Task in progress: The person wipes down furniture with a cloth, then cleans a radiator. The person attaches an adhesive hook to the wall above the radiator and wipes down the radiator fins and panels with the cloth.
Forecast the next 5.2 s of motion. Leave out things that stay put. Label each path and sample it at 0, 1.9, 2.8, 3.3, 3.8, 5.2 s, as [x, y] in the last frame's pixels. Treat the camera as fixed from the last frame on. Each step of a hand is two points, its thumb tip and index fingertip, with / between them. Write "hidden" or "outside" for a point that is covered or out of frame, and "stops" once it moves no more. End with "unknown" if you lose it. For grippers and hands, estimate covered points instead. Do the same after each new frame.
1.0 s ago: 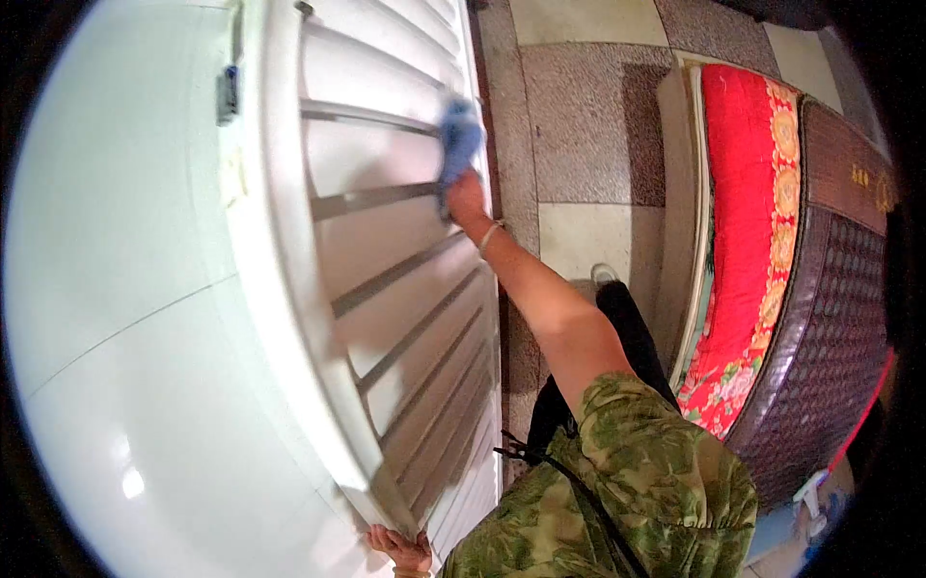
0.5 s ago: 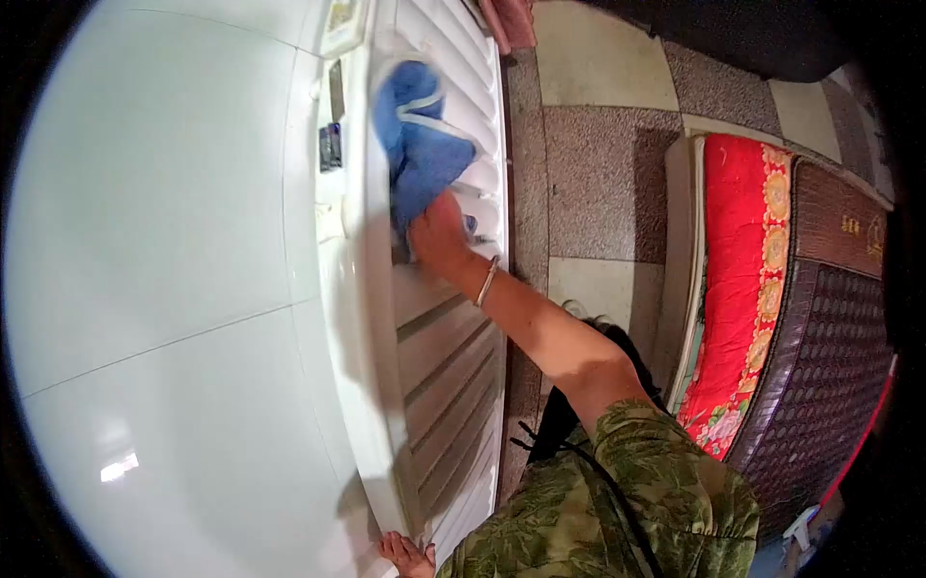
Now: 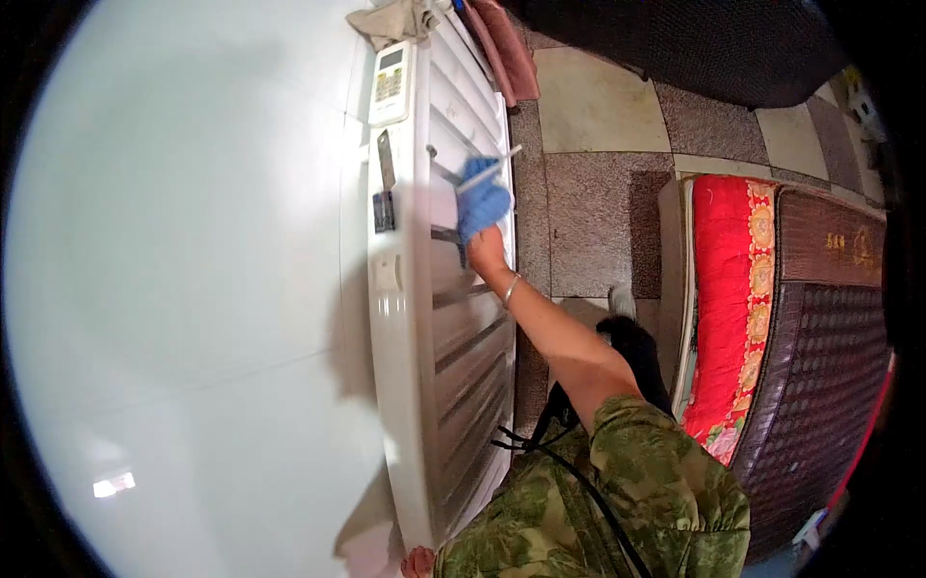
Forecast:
blue cleaning cloth: [482, 197] [465, 29] [512, 142] [521, 302] [512, 176] [514, 126]
left hand: [433, 556]/[427, 544] [422, 418]/[393, 410] [398, 413]/[372, 414] [433, 421]/[381, 404] [447, 400]/[385, 384] [429, 406]/[383, 394]
right hand: [470, 226]/[463, 216] [471, 48]/[464, 43] [516, 154]/[516, 154] [522, 317]/[521, 313] [507, 200]/[509, 193] [504, 136]/[508, 139]

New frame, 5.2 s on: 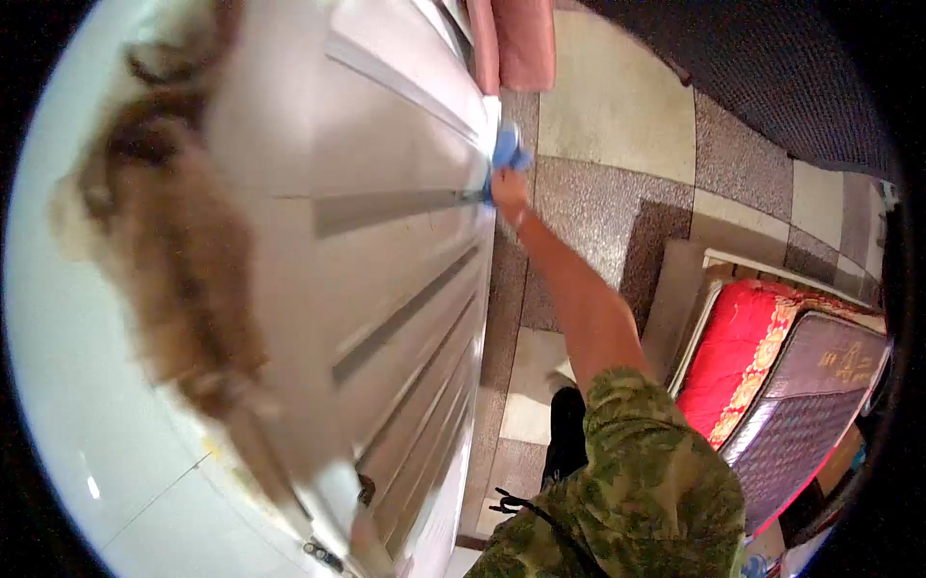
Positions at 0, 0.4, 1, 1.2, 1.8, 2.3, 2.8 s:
blue cleaning cloth: [506, 150] [517, 282] outside outside outside outside outside
left hand: [394, 576]/outside outside outside outside outside outside outside
right hand: [490, 169]/[494, 167] [519, 264]/[508, 269] outside outside/[421, 575] outside outside outside

